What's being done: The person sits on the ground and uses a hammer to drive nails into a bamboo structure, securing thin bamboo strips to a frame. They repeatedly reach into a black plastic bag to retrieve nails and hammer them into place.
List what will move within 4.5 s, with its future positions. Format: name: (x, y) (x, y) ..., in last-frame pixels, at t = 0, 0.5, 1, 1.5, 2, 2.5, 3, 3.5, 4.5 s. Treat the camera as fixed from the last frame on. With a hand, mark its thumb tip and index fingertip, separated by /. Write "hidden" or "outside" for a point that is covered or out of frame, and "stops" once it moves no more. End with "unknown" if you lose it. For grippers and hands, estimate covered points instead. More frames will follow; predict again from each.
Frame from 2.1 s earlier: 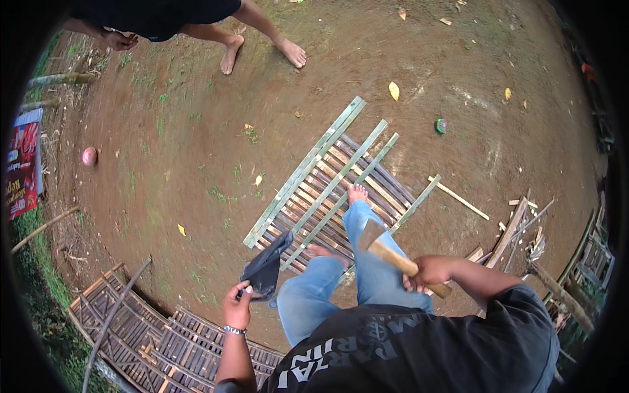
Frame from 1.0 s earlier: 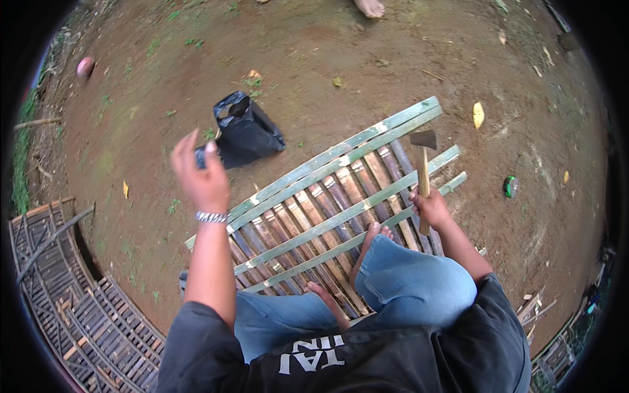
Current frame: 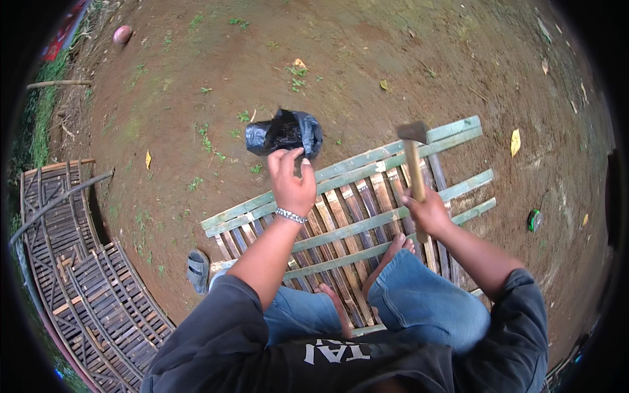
wooden-handled hatchet used as a hammer: (415, 172) (307, 108) (330, 94) (339, 96) (366, 90) (436, 173) (444, 185) (443, 184) (458, 186)
black plastic bag of nails: (287, 135) (287, 150) (290, 147) (289, 145) (278, 137) stops
left hand: (302, 164)/(301, 151) (268, 151)/(267, 151) (283, 174)/(284, 175) (257, 145)/(270, 145) (251, 136)/(243, 136) (284, 144)/(284, 141) (281, 135)/(280, 134) (272, 129)/(271, 127) (347, 163)/(344, 158)
right hand: (400, 199)/(409, 200) (314, 145)/(323, 135) (312, 112)/(308, 108) (322, 105)/(318, 101) (344, 114)/(356, 108) (424, 210)/(429, 200) (425, 218)/(432, 210) (425, 218)/(431, 210) (445, 212)/(451, 212)

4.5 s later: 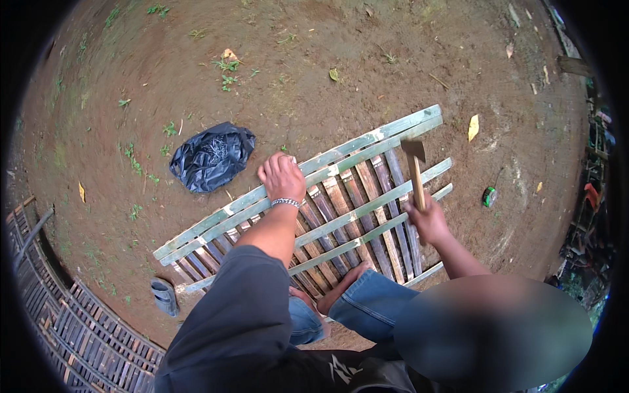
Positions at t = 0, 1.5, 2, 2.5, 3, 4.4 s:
wooden-handled hatchet used as a hammer: (418, 180) (437, 181) (420, 235) (396, 217) (389, 191) (388, 177)
small metal nail: hidden (279, 154) (349, 171) (366, 145) stops
left hand: (294, 163)/(290, 158) (287, 154)/(282, 149) (354, 170)/(353, 163) (368, 146)/(364, 143) stops
right hand: (405, 207)/(411, 206) (419, 201)/(422, 196) (402, 247)/(404, 244) (383, 246)/(384, 240) (383, 215)/(390, 199) (389, 202)/(395, 184)

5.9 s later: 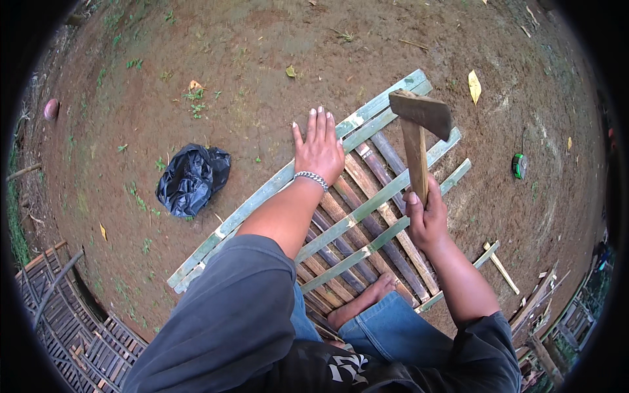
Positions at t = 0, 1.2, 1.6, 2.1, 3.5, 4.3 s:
wooden-handled hatchet used as a hammer: (417, 152) (415, 144) (411, 140) (411, 144) (406, 144) (403, 143)
left hand: (337, 141)/(327, 114) (339, 172)/(335, 161) (193, 175)/(190, 174) (185, 169)/(179, 165) (347, 133)/(346, 127) (350, 138)/(346, 136)
right hand: (410, 195)/(416, 171) (396, 170)/(408, 157) (392, 165)/(407, 151) (391, 167)/(405, 154) (386, 171)/(403, 154) (392, 183)/(406, 159)

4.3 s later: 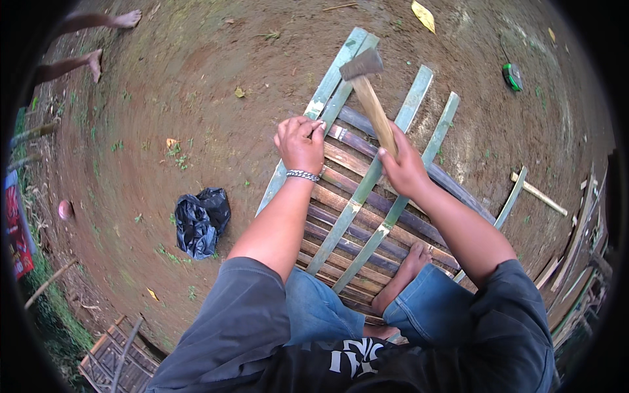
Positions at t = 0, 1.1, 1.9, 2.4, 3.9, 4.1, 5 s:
wooden-handled hatchet used as a hammer: (374, 108) (369, 140) (367, 137) (373, 141) (366, 141) (375, 129) (455, 173)
left hand: (321, 127)/(317, 126) (325, 126)/(322, 126) (324, 129)/(321, 124) (310, 137)/(288, 117) unknown
right hand: (379, 152)/(385, 122) (396, 174)/(387, 147) (397, 171)/(388, 143) (401, 173)/(394, 145) (393, 172)/(384, 147) (394, 168)/(387, 141) (457, 213)/(460, 191)

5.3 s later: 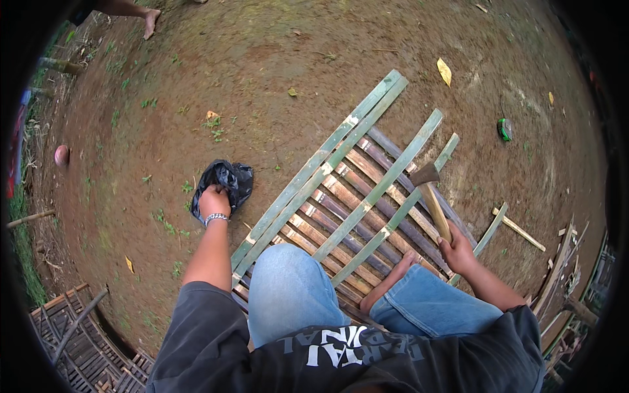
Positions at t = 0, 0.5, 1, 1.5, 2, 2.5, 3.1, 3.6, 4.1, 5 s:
wooden-handled hatchet used as a hammer: (434, 205) (437, 208) (423, 211) (411, 198) (376, 170) (381, 168) (383, 164) (381, 161) (384, 162) (407, 155)
small metal nail: hidden (267, 169) (344, 147) (345, 148) (344, 149) (347, 149) (347, 148) hidden hidden hidden
left hand: (224, 190)/(221, 190) (265, 173)/(264, 168) (343, 150)/(340, 148) (345, 150)/(342, 149) (345, 153)/(343, 152) (347, 152)/(344, 152) (347, 152)/(345, 151) (333, 157)/(317, 136) stops
right hand: (441, 241)/(444, 221) (440, 243)/(443, 224) (429, 248)/(432, 228) (417, 233)/(421, 209) (394, 199)/(390, 175) (397, 196)/(393, 172) (399, 196)/(395, 172) (399, 193)/(396, 170) (400, 194)/(397, 170) (397, 187)/(394, 164)

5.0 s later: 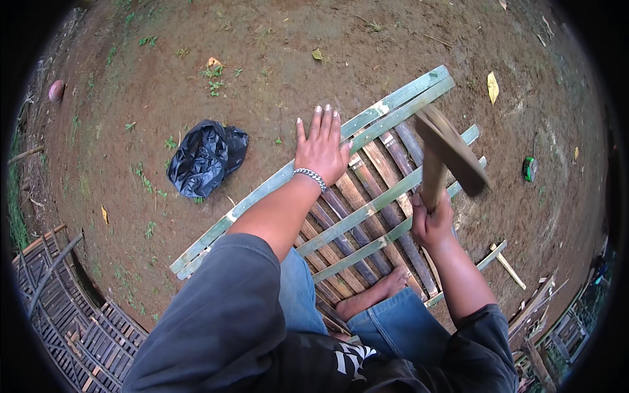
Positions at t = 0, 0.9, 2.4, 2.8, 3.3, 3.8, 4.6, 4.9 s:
wooden-handled hatchet used as a hammer: (435, 169) (463, 224) (435, 232) (433, 235) (399, 198) (388, 184) stops
small metal nail: hidden hidden hidden (289, 164) (350, 149) stops
left hand: (348, 143)/(335, 113) (225, 159)/(225, 154) (209, 149)/(205, 146) (288, 162)/(284, 161) (348, 151)/(346, 149) stops
right hand: (412, 201)/(418, 175) (461, 260)/(470, 239) (433, 271)/(441, 252) (433, 273)/(441, 253) (405, 239)/(411, 215) (395, 218)/(399, 192) stops

